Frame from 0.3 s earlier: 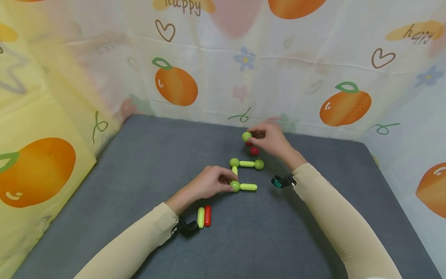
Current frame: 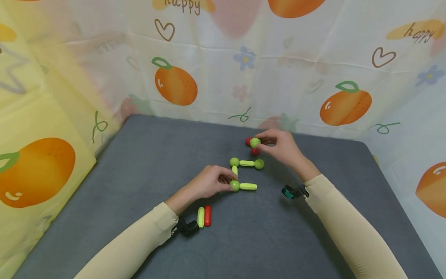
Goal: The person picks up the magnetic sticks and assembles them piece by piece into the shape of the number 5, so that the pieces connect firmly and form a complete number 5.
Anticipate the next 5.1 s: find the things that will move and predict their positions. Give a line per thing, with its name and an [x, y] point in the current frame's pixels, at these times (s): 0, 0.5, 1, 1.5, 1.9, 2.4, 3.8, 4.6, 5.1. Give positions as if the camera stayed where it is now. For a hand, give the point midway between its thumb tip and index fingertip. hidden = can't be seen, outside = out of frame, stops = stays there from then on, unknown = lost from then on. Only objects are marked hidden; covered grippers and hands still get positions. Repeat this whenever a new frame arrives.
green magnetic ball: [255, 143] [265, 160] [268, 175] [265, 183] [262, 187] stops
left hand: [233, 185] [232, 185] [232, 185] [232, 185] [233, 185] [232, 184] [200, 203] [198, 219] [204, 213]
right hand: [251, 143] [261, 159] [264, 175] [260, 183] stops

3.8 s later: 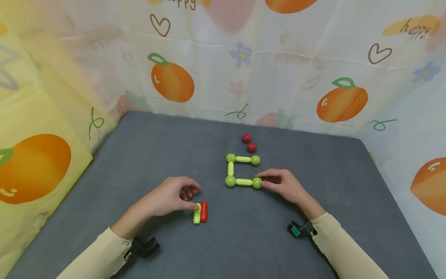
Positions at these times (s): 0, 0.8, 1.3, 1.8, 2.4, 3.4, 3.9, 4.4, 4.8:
lime green magnetic stick: [197, 214] [197, 212] [203, 207] [231, 206] [249, 202] [258, 197] stops
left hand: [196, 200] [194, 215] [201, 209] [228, 208] [246, 204] [254, 198] [255, 197] [257, 203] [257, 202]

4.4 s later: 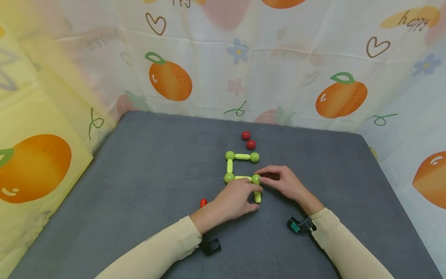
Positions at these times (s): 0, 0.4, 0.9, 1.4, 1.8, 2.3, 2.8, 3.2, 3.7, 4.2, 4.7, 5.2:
red magnetic ball: [251, 145] [251, 145] [251, 145] [251, 145] [251, 145] [252, 145] [251, 147] [250, 144] [245, 149] [246, 166] [245, 180] [251, 199]
left hand: [256, 200] [256, 199] [256, 200] [244, 164] [243, 143] [247, 143] [248, 147] [248, 144] [243, 151] [242, 166] [241, 181] [246, 200]

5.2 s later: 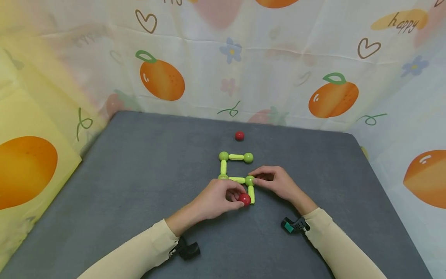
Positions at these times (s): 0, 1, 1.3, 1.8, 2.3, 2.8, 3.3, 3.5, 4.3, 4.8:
red magnetic ball: [245, 200] [251, 209] stops
red magnetic stick: [196, 211] [196, 211] [196, 211] [196, 211] [196, 211] [196, 211] [196, 211] [194, 212] [209, 210] [220, 207]
left hand: [240, 201] [245, 208] [246, 210] [251, 209] [250, 208] [238, 198] [203, 200] [198, 208] [206, 213] [218, 209]
right hand: [247, 177] [247, 177] [247, 177] [246, 177] [247, 177] [247, 176] [250, 179] [251, 190] [246, 208] [246, 208]

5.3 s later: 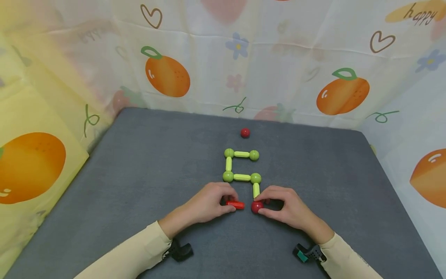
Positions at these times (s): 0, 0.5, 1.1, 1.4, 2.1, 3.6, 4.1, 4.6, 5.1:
left hand: [233, 206] [238, 207] [226, 176] [228, 177] [228, 177] [245, 134] [243, 137] [240, 136] [239, 140]

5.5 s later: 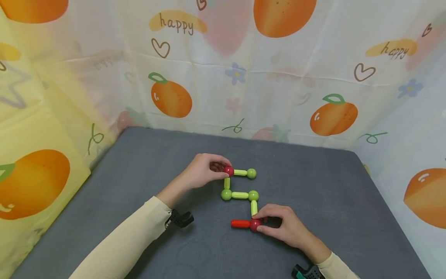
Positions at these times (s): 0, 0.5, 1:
red magnetic ball: [229, 171] [222, 188] [220, 210]
left hand: [226, 172] [220, 188] [219, 212]

